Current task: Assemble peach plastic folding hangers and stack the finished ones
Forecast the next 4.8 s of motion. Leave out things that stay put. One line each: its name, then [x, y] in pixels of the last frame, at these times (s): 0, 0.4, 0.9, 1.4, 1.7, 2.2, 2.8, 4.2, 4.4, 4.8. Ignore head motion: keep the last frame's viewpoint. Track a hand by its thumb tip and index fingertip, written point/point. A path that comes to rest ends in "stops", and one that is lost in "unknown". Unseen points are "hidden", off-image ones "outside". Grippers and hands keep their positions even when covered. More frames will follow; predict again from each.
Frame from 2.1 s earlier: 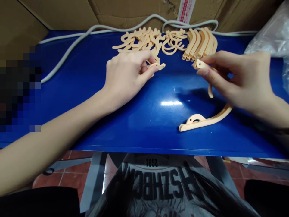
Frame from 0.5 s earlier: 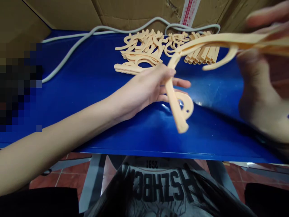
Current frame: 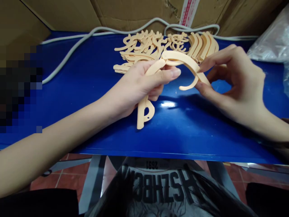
peach hanger arm with fitted clip: [144, 93] [140, 94] [141, 99] [143, 101] [145, 103] [147, 109] [148, 108] [149, 110] [148, 110] [147, 106]
peach grooved hanger arm: [190, 63] [191, 68] [189, 78] [190, 80] [189, 80] [189, 82] [190, 83] [190, 82] [191, 81] [194, 76]
peach round hanger hook: [192, 84] [191, 90] [190, 95] [191, 97] [190, 97] [192, 102] [193, 101] [196, 100] stops
left hand: [179, 73]/[168, 80] [180, 76]/[181, 80] [181, 85]/[180, 85] [183, 87]/[176, 95] [181, 84]/[176, 95] [183, 96]/[165, 105] [195, 77]/[162, 99] [185, 84]/[157, 106] [188, 84]/[156, 107] [191, 81]/[157, 102]
right hand: [191, 83]/[197, 72] [191, 91]/[196, 75] [181, 102]/[186, 76] [181, 104]/[183, 76] [181, 105]/[181, 76] [184, 107]/[178, 80] [183, 106]/[175, 76] [189, 104]/[178, 69] [187, 102]/[178, 69] [179, 103]/[175, 93]

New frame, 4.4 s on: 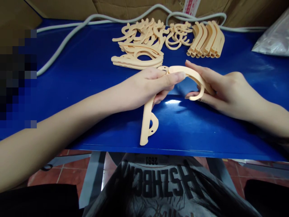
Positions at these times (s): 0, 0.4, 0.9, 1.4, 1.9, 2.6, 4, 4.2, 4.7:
peach hanger arm with fitted clip: [149, 105] [147, 100] [147, 91] [150, 91] [154, 92] [162, 96] [154, 95] [158, 100] [161, 104]
peach grooved hanger arm: [195, 75] [200, 68] [215, 45] [207, 51] [199, 61] [195, 69] [196, 62] [197, 68] [193, 82]
peach round hanger hook: [200, 94] [203, 94] [212, 84] [206, 82] [196, 89] [193, 92] [197, 85] [198, 87] [190, 101]
left hand: [193, 77]/[158, 102] [197, 73]/[159, 95] unknown
right hand: [190, 97]/[181, 61] [182, 98]/[178, 88] [185, 83]/[201, 72] [184, 82]/[201, 69] [180, 103]/[175, 86] [180, 100]/[175, 87] [194, 81]/[186, 64] [190, 86]/[190, 64] [181, 114]/[178, 54]

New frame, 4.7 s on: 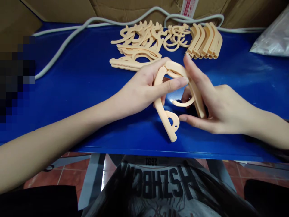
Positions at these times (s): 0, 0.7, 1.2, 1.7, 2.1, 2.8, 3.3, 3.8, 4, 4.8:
peach hanger arm with fitted clip: [159, 105] [145, 86] [152, 107] [144, 108] [149, 91] [152, 97] [152, 99] [151, 97] [153, 97] [154, 99]
peach grooved hanger arm: [191, 83] [197, 61] [207, 71] [201, 81] [206, 64] [252, 46] [214, 74] [207, 80] [211, 82] [209, 86]
peach round hanger hook: [187, 102] [167, 89] [175, 109] [167, 108] hidden hidden hidden [162, 94] [166, 93] [173, 101]
left hand: [200, 80]/[180, 82] [177, 61]/[179, 76] [196, 80]/[192, 97] [170, 112]/[174, 101] [172, 90]/[165, 88] [182, 77]/[167, 97] [185, 77]/[168, 98] [188, 70]/[176, 94] [195, 65]/[183, 93] [180, 69]/[180, 84]
right hand: [179, 116]/[175, 56] [196, 90]/[190, 39] [202, 69]/[189, 65] [199, 85]/[183, 80] [202, 66]/[197, 66] [238, 30]/[241, 35] [199, 66]/[199, 66] [195, 75]/[190, 76] [196, 76]/[194, 79] [194, 81]/[193, 80]

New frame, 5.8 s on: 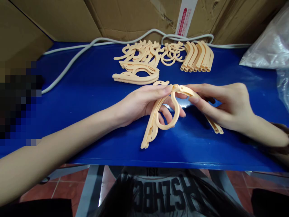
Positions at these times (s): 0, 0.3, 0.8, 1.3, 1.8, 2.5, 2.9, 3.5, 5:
peach hanger arm with fitted clip: [154, 115] [154, 115] [153, 117] [156, 117] [155, 116] [155, 116] [154, 118] [154, 121] [151, 119]
peach grooved hanger arm: [202, 105] [202, 106] [202, 104] [209, 88] [204, 94] [203, 96] [204, 98] [204, 100] [204, 97]
peach round hanger hook: [170, 116] [171, 116] [169, 119] [174, 120] [174, 118] [174, 119] [171, 122] [173, 126] [171, 124]
left hand: [183, 90]/[185, 103] [178, 88]/[185, 102] [182, 96]/[179, 106] [184, 92]/[184, 104] [183, 88]/[182, 106] [200, 97]/[180, 108] [192, 91]/[184, 113] [187, 97]/[180, 112] [187, 92]/[188, 107]
right hand: [187, 99]/[174, 89] [187, 99]/[176, 88] [185, 100]/[174, 91] [190, 90]/[185, 83] [184, 94]/[176, 95] [183, 96]/[175, 97] [184, 97]/[175, 99] [184, 97]/[171, 93] [185, 97]/[177, 91]

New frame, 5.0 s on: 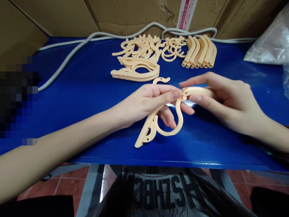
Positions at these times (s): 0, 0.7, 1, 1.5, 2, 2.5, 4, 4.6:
peach hanger arm with fitted clip: [151, 118] [152, 111] [156, 116] [157, 117] [155, 120] [160, 123] [169, 96] [166, 98]
peach grooved hanger arm: [208, 93] [207, 94] [208, 94] [208, 96] [204, 99] [199, 100] [196, 108] [186, 103]
peach round hanger hook: [173, 122] [173, 116] [176, 120] [176, 123] [176, 123] [179, 123] [188, 106] [179, 98]
left hand: [190, 88]/[190, 105] [194, 79]/[188, 96] [205, 80]/[188, 108] [216, 80]/[188, 110] [208, 97]/[181, 107] [195, 97]/[190, 103] [200, 116]/[188, 105] [175, 112]/[181, 84]
right hand: [188, 94]/[178, 87] [187, 93]/[177, 88] [185, 94]/[176, 90] [185, 95]/[172, 89] [180, 99]/[167, 94] [177, 96]/[166, 96] [183, 93]/[177, 85] [181, 102]/[179, 74]

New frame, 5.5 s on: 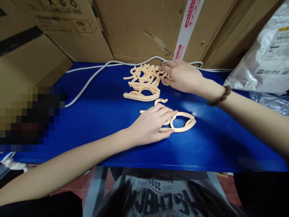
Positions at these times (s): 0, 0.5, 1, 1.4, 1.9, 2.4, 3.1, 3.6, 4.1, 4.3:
peach hanger arm with fitted clip: [175, 115] [174, 114] [174, 114] [175, 113] [180, 125] [183, 126] [177, 120] [182, 124] [177, 127] [177, 128]
peach grooved hanger arm: [178, 130] [178, 129] [178, 129] [178, 128] [178, 141] [179, 142] [174, 145] [165, 147] [163, 141] [164, 137]
peach round hanger hook: [178, 122] [178, 122] [178, 122] [179, 121] [183, 137] [184, 138] [179, 140] [173, 141] [171, 141] [170, 140]
peach S-shaped hanger clip: hidden hidden hidden [160, 53] [183, 105] [186, 110] stops
peach S-shaped hanger clip: hidden hidden hidden [162, 52] [185, 104] [178, 108] [181, 97] [181, 110] [178, 115] [178, 116]
left hand: [172, 128]/[177, 113] [174, 128]/[177, 114] [175, 128]/[178, 116] [174, 126]/[175, 121] [173, 137]/[174, 133] [175, 137]/[174, 134] [171, 144]/[174, 140] [169, 149]/[170, 145] [164, 143]/[173, 148] [160, 132]/[174, 142]
right hand: [161, 78]/[159, 72] [149, 76]/[152, 69] [149, 75]/[153, 66] [155, 62]/[159, 50] [185, 108]/[180, 103] [183, 106]/[176, 101] [174, 99]/[183, 103] [179, 108]/[170, 104] [176, 112]/[166, 109] [175, 113]/[165, 110]

